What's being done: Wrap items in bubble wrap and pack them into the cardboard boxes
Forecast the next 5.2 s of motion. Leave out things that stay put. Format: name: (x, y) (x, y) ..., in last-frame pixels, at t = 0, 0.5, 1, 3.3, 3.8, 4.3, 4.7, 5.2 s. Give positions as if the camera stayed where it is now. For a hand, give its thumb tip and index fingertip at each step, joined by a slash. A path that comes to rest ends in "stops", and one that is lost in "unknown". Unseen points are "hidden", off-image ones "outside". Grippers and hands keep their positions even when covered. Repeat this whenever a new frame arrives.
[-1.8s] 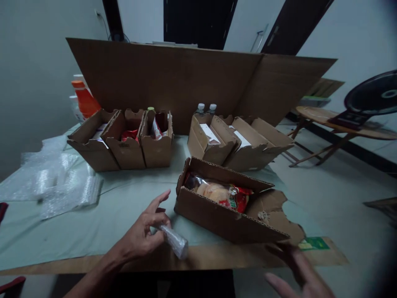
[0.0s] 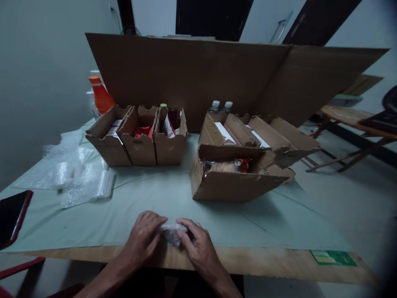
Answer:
cardboard box with clear cracker packet: (234, 175) (234, 175) (241, 178) (256, 150) (226, 181) (218, 181) (217, 170) (200, 141)
bubble wrap piece: (172, 232) (196, 202) (218, 175) hidden hidden hidden hidden hidden
left hand: (160, 230)/(169, 223) (211, 183)/(217, 168) (207, 186)/(221, 184) (180, 165)/(174, 128) (188, 176)/(185, 156) (201, 209)/(190, 182) (198, 197)/(193, 175) (190, 185)/(185, 171)

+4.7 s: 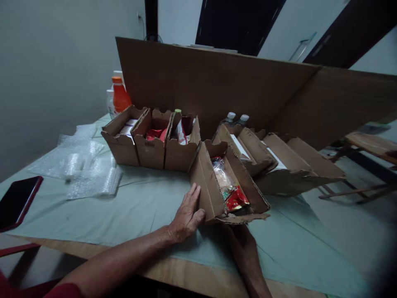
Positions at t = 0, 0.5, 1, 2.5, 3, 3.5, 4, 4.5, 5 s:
cardboard box with clear cracker packet: (226, 185) (211, 152) (206, 142) stops
cardboard box with white and maroon pouch: (182, 142) (182, 142) (181, 141) (233, 190) (229, 188) stops
bubble wrap piece: (95, 183) (95, 183) (95, 183) (95, 183) (95, 183) (110, 183) (145, 246) outside (169, 235)
left hand: (203, 211)/(200, 187) (196, 196)/(192, 180) (185, 190)/(179, 176) (194, 221)/(188, 189) (137, 224)/(147, 208) (100, 186)/(108, 181) (142, 257)/(144, 253) outside (141, 222)/(145, 202)
right hand: (224, 221)/(223, 213) (207, 177)/(206, 185) (182, 151)/(181, 145) (251, 216)/(253, 208) unknown

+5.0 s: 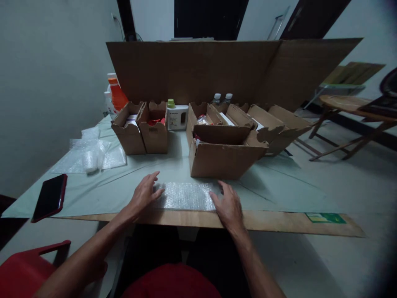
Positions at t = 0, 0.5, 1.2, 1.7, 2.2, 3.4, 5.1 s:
cardboard box with white and maroon pouch: (223, 153) (223, 153) (223, 153) (223, 153) (223, 153) (223, 153) (232, 152)
bubble wrap piece: (184, 196) (183, 195) (187, 197) (177, 193) (174, 185) (178, 187) (247, 126)
left hand: (161, 187)/(160, 175) (176, 210)/(177, 189) (161, 194)/(159, 195) (168, 172)/(174, 160) (166, 202)/(170, 193) (166, 199)/(173, 189) (216, 151)/(216, 149)
right hand: (214, 190)/(216, 184) (189, 201)/(186, 189) (209, 191)/(208, 192) (189, 209)/(182, 202) (192, 201)/(189, 195) (183, 196)/(177, 194) (247, 126)/(240, 124)

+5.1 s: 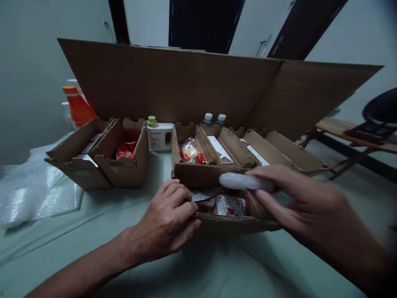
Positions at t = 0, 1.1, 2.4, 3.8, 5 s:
cardboard box with white and maroon pouch: (223, 201) (220, 203) (236, 217) (153, 181) (135, 153)
bubble wrap piece: (245, 181) (144, 152) stops
left hand: (197, 219)/(197, 212) (178, 225)/(166, 187) (167, 272)/(130, 203) (172, 252)/(152, 215) (106, 238)/(108, 220)
right hand: (246, 183)/(234, 177) (266, 226)/(265, 207) (250, 264)/(255, 249) (175, 201)/(170, 195) (120, 162)/(114, 161)

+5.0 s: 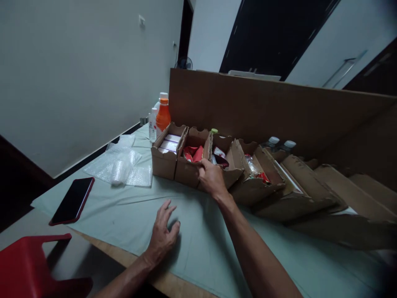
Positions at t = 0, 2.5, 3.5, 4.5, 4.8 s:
cardboard box with red packets: (192, 158) (262, 216) stops
bubble wrap piece: (140, 172) (194, 235) (192, 272) (187, 236) (188, 232)
left hand: (175, 221)/(176, 207) (175, 251)/(184, 248) (179, 224)/(183, 224) (174, 264)/(181, 267) (174, 245)/(180, 227)
right hand: (199, 166)/(192, 163) (249, 282)/(243, 266) outside (203, 269)/(196, 268) (203, 255)/(202, 241)

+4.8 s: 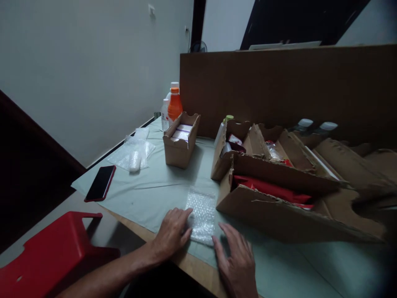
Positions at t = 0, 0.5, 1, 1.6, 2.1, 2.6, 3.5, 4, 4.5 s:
cardboard box with red packets: (285, 203) (285, 203) (285, 203) (285, 203) (285, 203) (283, 207) (277, 208) (271, 200) (255, 176)
bubble wrap piece: (200, 216) (196, 228) (195, 234) (195, 236) (252, 267) (394, 198) (241, 192) stops
left hand: (186, 227)/(192, 211) (184, 236)/(193, 231) (183, 233)/(191, 225) (188, 225)/(185, 203) (255, 274)/(270, 247) (238, 209)/(256, 211) (233, 206)/(252, 201) (248, 207)/(235, 186) (228, 204)/(222, 190)
right hand: (214, 238)/(214, 224) (210, 244)/(203, 237) (205, 238)/(199, 232) (203, 236)/(198, 233) (243, 273)/(242, 284) (365, 202)/(365, 200) (268, 189)/(252, 181) (322, 244)/(322, 233) (359, 256)/(334, 241)

